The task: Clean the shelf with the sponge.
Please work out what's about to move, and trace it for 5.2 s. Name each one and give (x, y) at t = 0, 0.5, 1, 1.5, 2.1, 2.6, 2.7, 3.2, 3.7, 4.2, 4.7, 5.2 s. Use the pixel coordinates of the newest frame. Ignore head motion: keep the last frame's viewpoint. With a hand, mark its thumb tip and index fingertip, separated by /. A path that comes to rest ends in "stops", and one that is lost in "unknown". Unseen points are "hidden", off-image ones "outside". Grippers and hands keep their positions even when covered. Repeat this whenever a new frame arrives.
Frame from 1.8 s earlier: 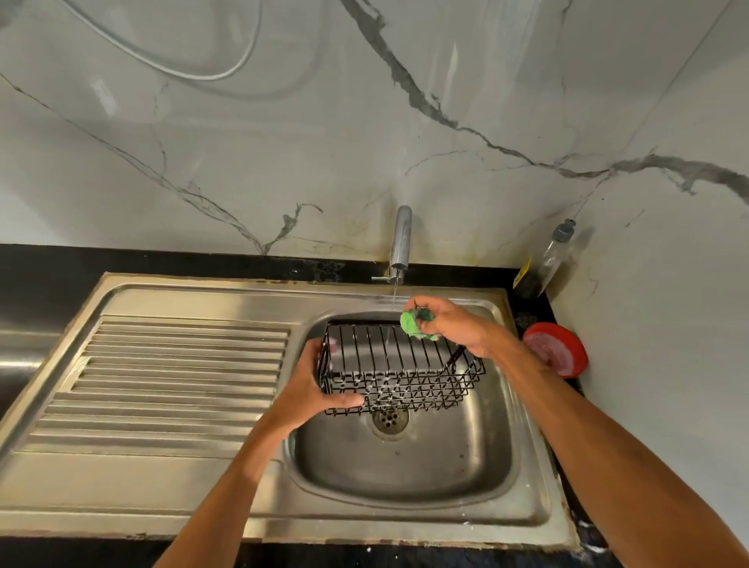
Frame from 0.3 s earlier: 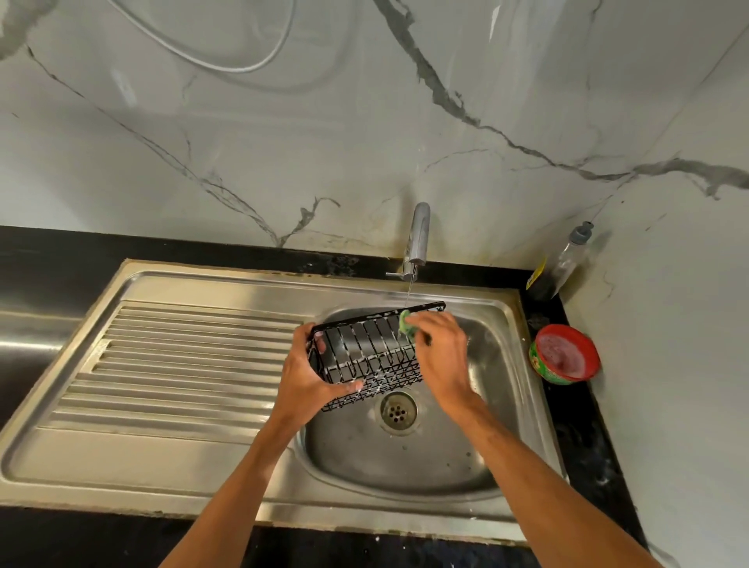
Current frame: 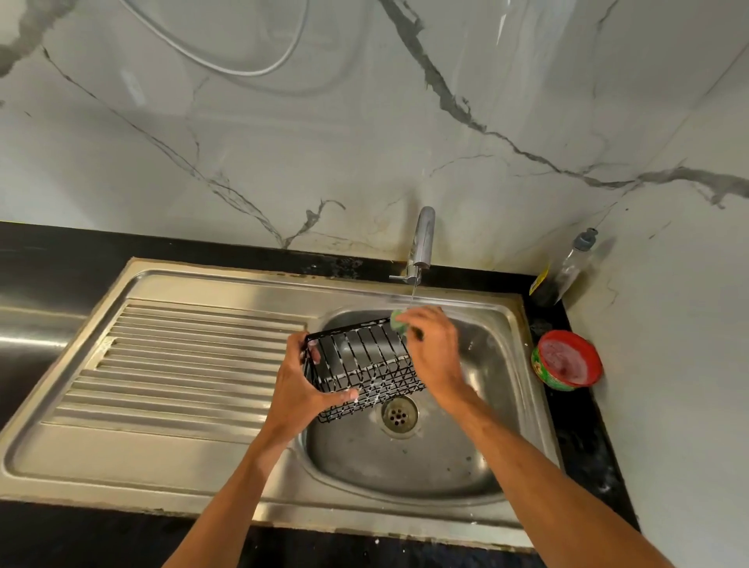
black wire basket shelf: (369, 367) (378, 361) (379, 367) (380, 367) (378, 379) (398, 394) (403, 393) (423, 386) (403, 384) (399, 365) (395, 357) (395, 364)
green sponge: (401, 322) (429, 310) (432, 345) (446, 333) (438, 333) (473, 366) (475, 359) (474, 323) (414, 334) (382, 354) (409, 344) (442, 313)
left hand: (363, 398)/(320, 338) (366, 398)/(323, 338) (369, 402)/(325, 348) (369, 400)/(320, 359) (350, 414)/(320, 388) (368, 452)/(341, 413) (374, 458)/(350, 419) (415, 399)/(385, 322) (417, 409)/(384, 342) (408, 390)/(369, 331) (404, 383)/(362, 326) (399, 386)/(358, 325)
right hand: (406, 330)/(397, 316) (437, 319)/(429, 301) (443, 352)/(430, 341) (454, 348)/(446, 329) (444, 349)/(440, 333) (476, 373)/(462, 367) (480, 369)/(468, 362) (472, 329)/(468, 319) (414, 337)/(403, 322) (404, 361)/(386, 352) (423, 360)/(407, 348) (448, 317)/(438, 303)

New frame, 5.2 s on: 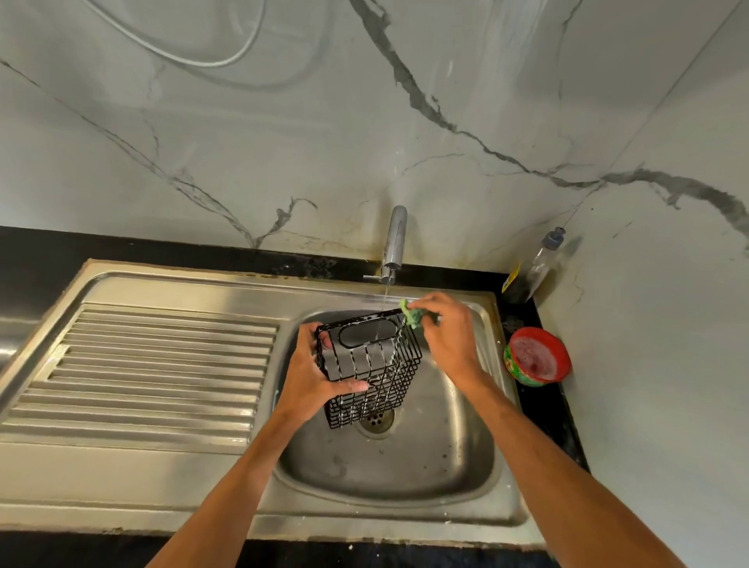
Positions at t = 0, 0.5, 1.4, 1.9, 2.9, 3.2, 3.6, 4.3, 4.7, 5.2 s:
black wire basket shelf: (367, 367) (372, 366) (400, 346) (394, 350) (388, 350) (381, 349) (385, 352) (383, 352) (393, 364) (359, 366)
green sponge: (414, 314) (440, 329) (368, 342) (380, 354) (406, 328) (421, 332) (454, 317) (466, 335) (457, 373) (428, 370)
left hand: (371, 389)/(330, 328) (366, 388)/(328, 332) (382, 378)/(354, 308) (380, 384)/(351, 313) (378, 379)/(341, 313) (371, 375)/(334, 312) (370, 382)/(330, 313) (371, 383)/(332, 318) (386, 410)/(350, 349) (375, 445)/(388, 413)
right hand: (421, 317)/(411, 304) (441, 339)/(439, 321) (376, 353)/(363, 342) (396, 355)/(378, 343) (420, 336)/(405, 324) (434, 339)/(422, 327) (461, 319)/(454, 305) (473, 346)/(463, 324) (458, 371)/(454, 364) (404, 352)/(419, 354)

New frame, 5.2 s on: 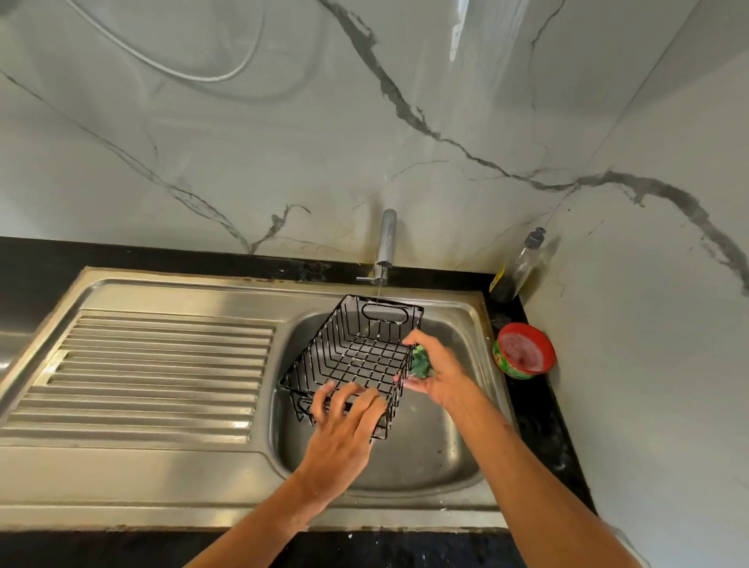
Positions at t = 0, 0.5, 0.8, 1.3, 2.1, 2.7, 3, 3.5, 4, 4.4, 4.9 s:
black wire basket shelf: (353, 361) (367, 365) (372, 378) (389, 373) (386, 360) (382, 358) (379, 357) (369, 350) (355, 339) (338, 326) (337, 322)
green sponge: (419, 362) (431, 353) (425, 354) (377, 323) (382, 303) (390, 303) (385, 318) (342, 339) (348, 337) (340, 344) (366, 293)
left hand: (370, 436)/(382, 402) (332, 327)/(312, 321) (345, 358)/(340, 348) (370, 338)/(353, 327) (352, 313)/(354, 315) (353, 307)/(343, 312) (350, 307)/(337, 316) (339, 303)/(323, 309) (319, 298)/(303, 296) (310, 292)/(294, 285) (341, 272)/(316, 264)
right hand: (396, 345)/(410, 349) (413, 344)/(417, 338) (412, 345)/(417, 338) (383, 340)/(373, 325) (389, 315)/(382, 296) (400, 328)/(388, 305) (395, 334)/(382, 318) (351, 351)/(335, 347) (361, 358)/(341, 347) (352, 357)/(341, 350) (378, 319)/(364, 299)

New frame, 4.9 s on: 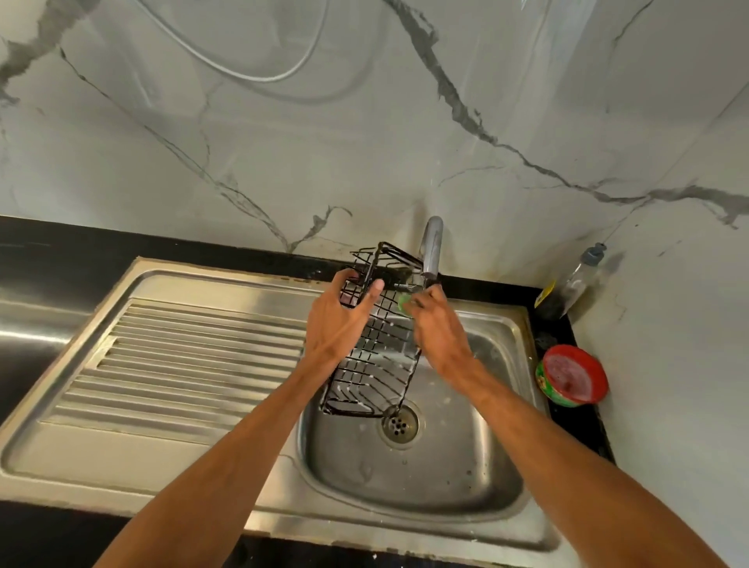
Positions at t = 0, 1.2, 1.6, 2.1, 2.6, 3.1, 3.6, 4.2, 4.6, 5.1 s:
black wire basket shelf: (377, 334) (376, 334) (371, 330) (374, 312) (383, 310) (383, 308) (376, 299) (370, 298) (374, 300) (360, 318)
green sponge: (407, 303) (404, 335) (391, 358) (388, 377) (404, 330) (379, 368) (391, 364) (406, 355) (419, 352) (427, 352)
left hand: (385, 283)/(358, 270) (385, 282)/(355, 266) (382, 276)/(352, 263) (363, 264)/(344, 261) (355, 280)/(340, 277) (343, 283)/(333, 284) (337, 280)/(333, 277) (332, 282)/(322, 278) (334, 286)/(324, 282) (320, 312)/(316, 312)
right hand: (417, 331)/(404, 309) (418, 355)/(403, 339) (409, 387)/(386, 373) (406, 408)/(382, 391) (413, 346)/(401, 334) (390, 368)/(380, 366) (399, 363)/(387, 361) (422, 367)/(405, 359) (432, 368)/(415, 348) (414, 362)/(419, 346)

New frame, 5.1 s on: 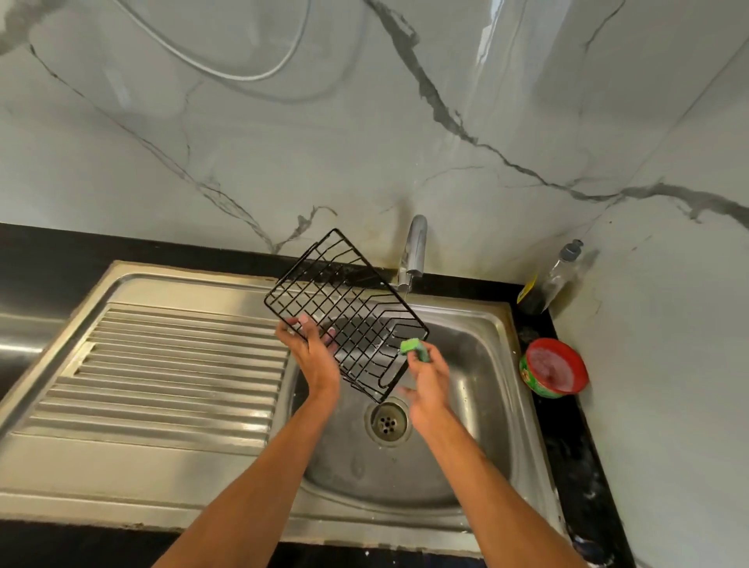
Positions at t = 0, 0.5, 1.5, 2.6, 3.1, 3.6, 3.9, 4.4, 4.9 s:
black wire basket shelf: (346, 316) (381, 334) (408, 321) (419, 322) (400, 328) (376, 323) (366, 320) stops
green sponge: (414, 349) (442, 331) (396, 340) (378, 360) (399, 361) (398, 336) (401, 327) (401, 340) (418, 348)
left hand: (306, 311)/(303, 312) (322, 323)/(302, 314) (350, 317)/(342, 294) (357, 308)/(358, 297) (336, 305)/(330, 296) (316, 307)/(316, 297) (307, 303)/(308, 293) (308, 299)/(306, 285) (308, 318)/(307, 302)
right hand: (401, 359)/(406, 343) (437, 335)/(437, 316) (395, 347)/(388, 339) (388, 365)/(373, 361) (404, 369)/(391, 365) (408, 337)/(397, 326) (404, 334)/(399, 325) (408, 348)/(404, 350) (426, 361)/(412, 343)

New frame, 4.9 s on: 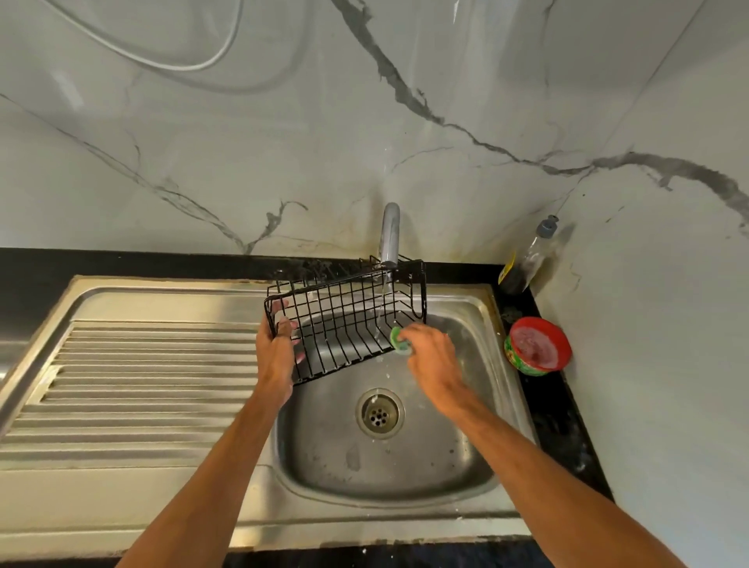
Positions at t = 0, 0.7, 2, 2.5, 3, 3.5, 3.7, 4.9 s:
black wire basket shelf: (346, 317) (383, 333) (383, 351) (376, 327) (366, 311) (350, 298) (354, 298) (340, 307)
green sponge: (400, 340) (406, 367) (356, 326) (381, 296) (355, 330) (359, 354) (368, 353) (378, 361)
left hand: (285, 319)/(282, 303) (343, 369)/(342, 356) (363, 360)/(343, 325) (358, 329)/(334, 302) (349, 317)/(321, 294) (332, 314)/(301, 286) (336, 311)/(307, 284) (315, 321)/(297, 294)
right hand: (410, 352)/(394, 335) (395, 351)/(404, 337) (356, 344)/(351, 330) (387, 319)/(376, 305) (369, 341)/(356, 332) (364, 355)/(357, 355) (373, 349)/(363, 344) (393, 365)/(375, 353)

